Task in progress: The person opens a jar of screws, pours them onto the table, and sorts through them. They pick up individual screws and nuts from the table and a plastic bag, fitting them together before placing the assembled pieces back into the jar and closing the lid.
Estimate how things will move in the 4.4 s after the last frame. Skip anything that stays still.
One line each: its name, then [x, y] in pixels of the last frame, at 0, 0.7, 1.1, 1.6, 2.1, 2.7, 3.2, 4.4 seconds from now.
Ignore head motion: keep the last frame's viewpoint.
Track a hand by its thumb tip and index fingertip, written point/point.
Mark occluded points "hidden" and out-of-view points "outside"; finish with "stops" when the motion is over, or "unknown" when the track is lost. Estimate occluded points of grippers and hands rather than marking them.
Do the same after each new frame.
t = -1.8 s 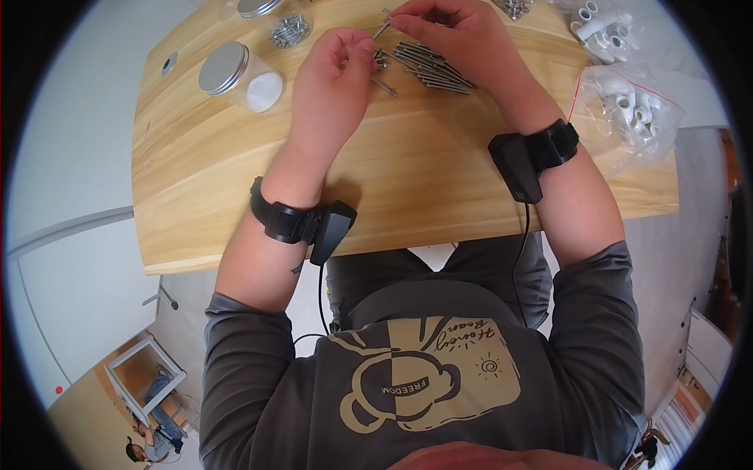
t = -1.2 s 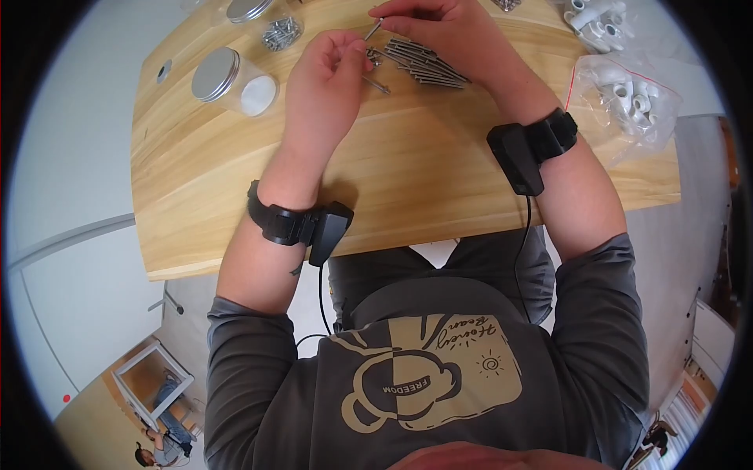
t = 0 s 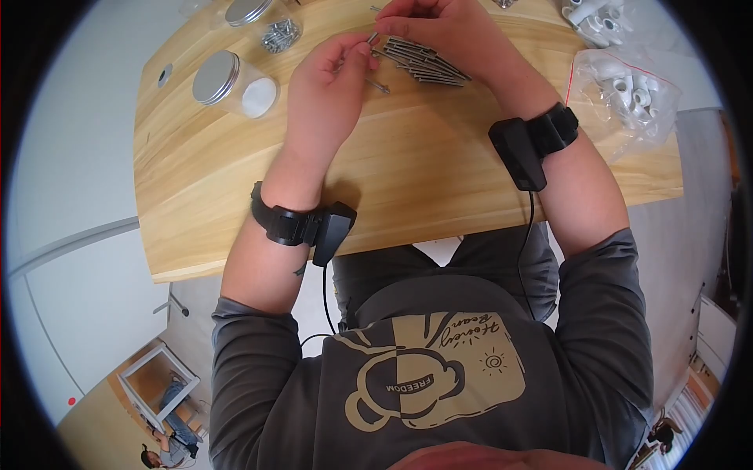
long metal screw: [371, 39] [373, 36] [376, 38] [380, 40] [379, 38] [369, 43] [364, 30] [358, 60]
left hand: [362, 49]/[374, 41] [363, 48]/[373, 41] [365, 50]/[373, 42] [369, 52]/[377, 44] [369, 50]/[375, 44] [364, 49]/[371, 42] [355, 44]/[364, 39] [342, 59]/[342, 54]
right hand: [383, 26]/[383, 26] [388, 26]/[391, 28] [387, 25]/[400, 35] [383, 24]/[406, 37] [386, 23]/[406, 36] [383, 38]/[390, 32] [393, 36]/[384, 11] [447, 7]/[455, 14]

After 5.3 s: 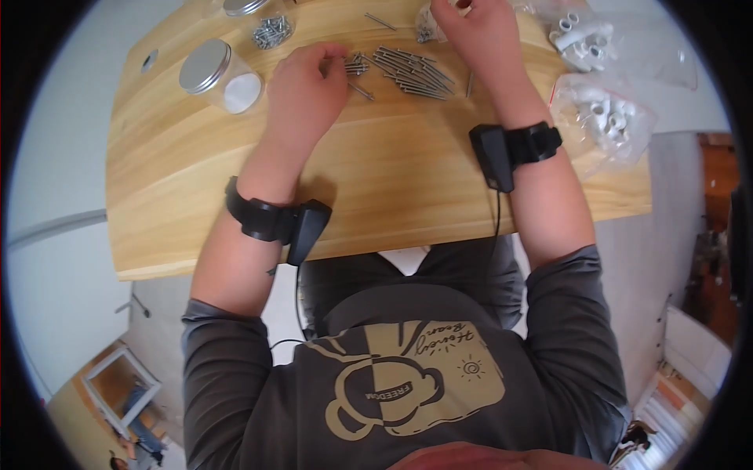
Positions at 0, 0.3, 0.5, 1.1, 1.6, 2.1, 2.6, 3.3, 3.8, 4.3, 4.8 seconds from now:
long metal screw: [380, 21] [380, 21] [380, 21] [380, 21] [366, 26] [356, 46] [365, 41] [372, 47] stops
left hand: [337, 61]/[340, 55] [326, 59]/[331, 49] [332, 61]/[333, 47] [332, 60]/[327, 44] [336, 59]/[326, 39] [338, 51]/[340, 43] [347, 46]/[346, 38] [357, 55]/[358, 43] [353, 53]/[358, 46] [355, 51]/[363, 47] [357, 50]/[367, 44]
right hand: outside [394, 20]/[395, 14] [391, 21]/[395, 17] [387, 27]/[398, 23] [381, 35]/[396, 22] [368, 48]/[379, 44] [381, 48]/[380, 41] [391, 48]/[383, 34] [387, 48]/[380, 37] stops

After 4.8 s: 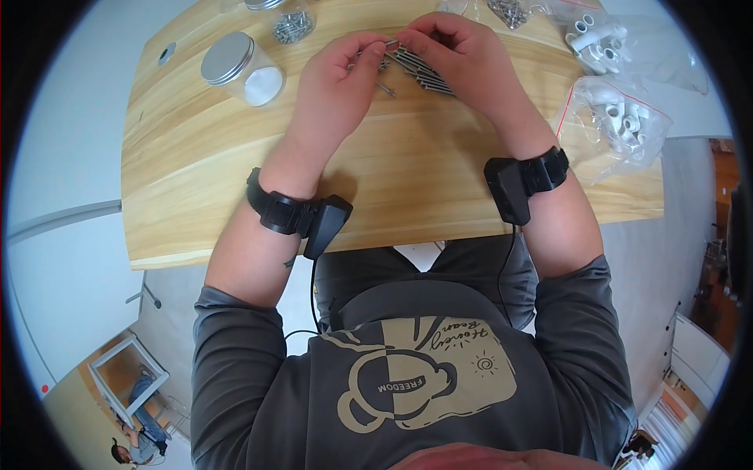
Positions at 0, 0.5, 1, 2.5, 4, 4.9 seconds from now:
small plastic bag of nuts: [458, 8] [458, 8] [458, 8] [458, 8] [442, 33] [439, 36]
left hand: [379, 47]/[388, 41] [375, 44]/[384, 39] [378, 47]/[385, 39] [370, 40]/[379, 37] [397, 77]/[404, 62] [388, 80]/[400, 65]
right hand: [406, 41]/[404, 37] [407, 42]/[397, 31] [408, 40]/[404, 42] [426, 17]/[421, 42] [461, 34]/[463, 38] [463, 31]/[463, 38]

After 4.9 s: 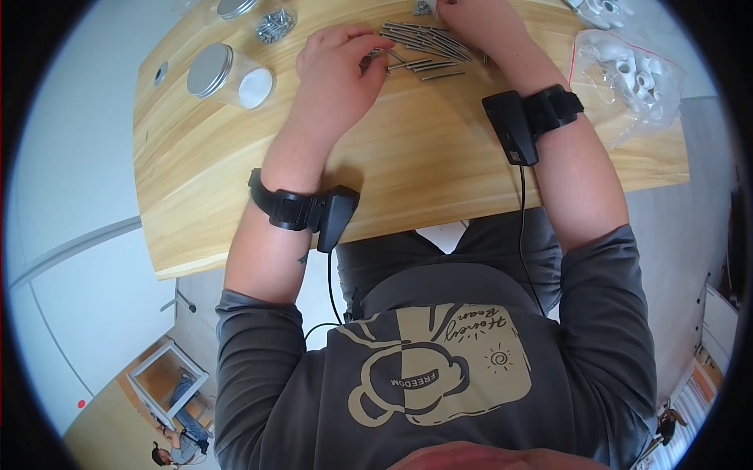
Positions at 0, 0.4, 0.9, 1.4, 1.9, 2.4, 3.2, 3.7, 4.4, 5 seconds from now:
long metal screw: [397, 56] [392, 61] [394, 65] [394, 62] [392, 41] [389, 37] [375, 16] [369, 14] stops
small plastic bag of nuts: [425, 8] [426, 6] [426, 5] outside [444, 4] [436, 2] hidden hidden hidden hidden
left hand: [376, 61]/[386, 44] [380, 66]/[388, 53] [377, 64]/[378, 55] [377, 62]/[377, 53] [380, 48]/[376, 38] [379, 43]/[372, 33] [360, 30]/[367, 15] [353, 34]/[363, 18] [357, 32]/[364, 21] [352, 30]/[359, 20]
right hand: outside/[451, 7] [447, 0]/[453, 2] [446, 3]/[452, 6] outside [460, 9]/[459, 10] outside/[459, 2] [401, 1]/outside [390, 12]/[380, 4] [381, 19]/[377, 10] outside/[378, 12]

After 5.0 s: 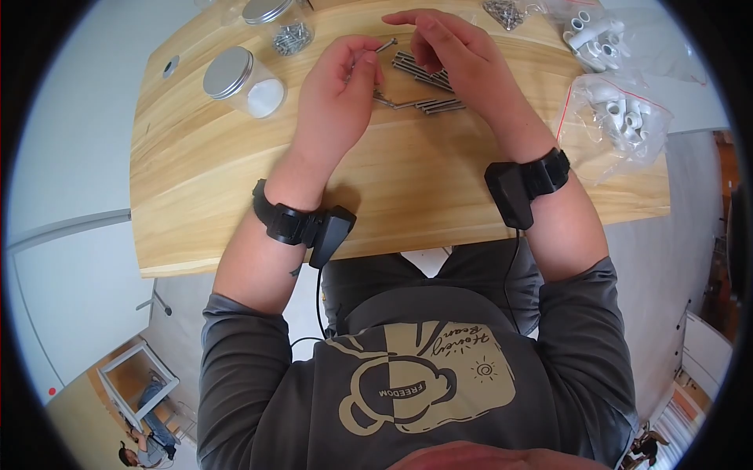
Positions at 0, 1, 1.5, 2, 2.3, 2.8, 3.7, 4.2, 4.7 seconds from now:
long metal screw: [385, 46] [381, 46] [361, 60] [358, 66] [362, 70] hidden hidden hidden hidden
long metal screw: [406, 105] [406, 105] [406, 105] [406, 105] [406, 105] [412, 103] [415, 79] [352, 24] [361, 29]
left hand: [371, 57]/[379, 48] [369, 56]/[375, 49] [351, 62]/[359, 50] [358, 66]/[357, 59] [359, 70]/[358, 61] [406, 109]/[403, 95] [399, 86]/[395, 78] [345, 42]/[349, 42] [351, 45]/[353, 44]
right hand: [417, 21]/[399, 44] [429, 20]/[422, 41] [481, 13]/[482, 15] [452, 28]/[467, 34] [450, 31]/[451, 31] [457, 34]/[458, 35] [450, 37]/[458, 44] [436, 40]/[453, 49] [448, 37]/[457, 43]

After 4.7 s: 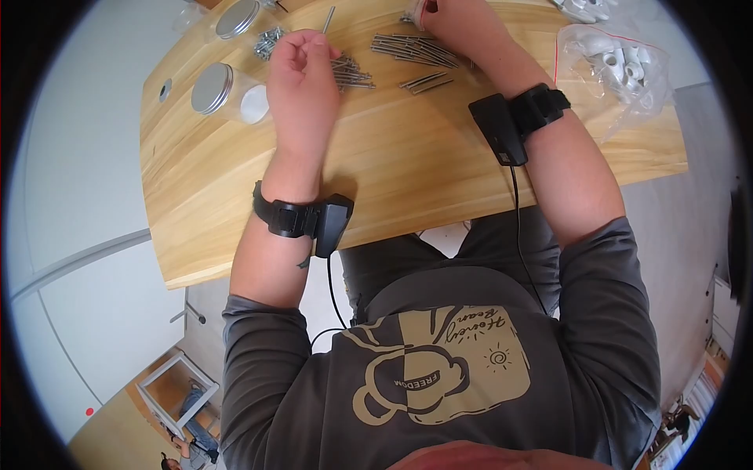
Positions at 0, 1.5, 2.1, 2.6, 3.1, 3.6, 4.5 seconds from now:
long metal screw: [328, 21] [361, 28] [361, 32] [370, 40] [370, 37] [355, 31] [338, 42]
left hand: [319, 39]/[322, 38] [349, 46]/[356, 41] [353, 49]/[358, 39] [358, 53]/[364, 44] [355, 51]/[362, 43] [344, 47]/[353, 42] [335, 51]/[334, 46]
right hand: [421, 12]/[432, 16] [376, 21]/[370, 18] [373, 26]/[372, 22] [373, 24]/[393, 37] [376, 15]/[385, 34] [384, 8]/[376, 22] outside

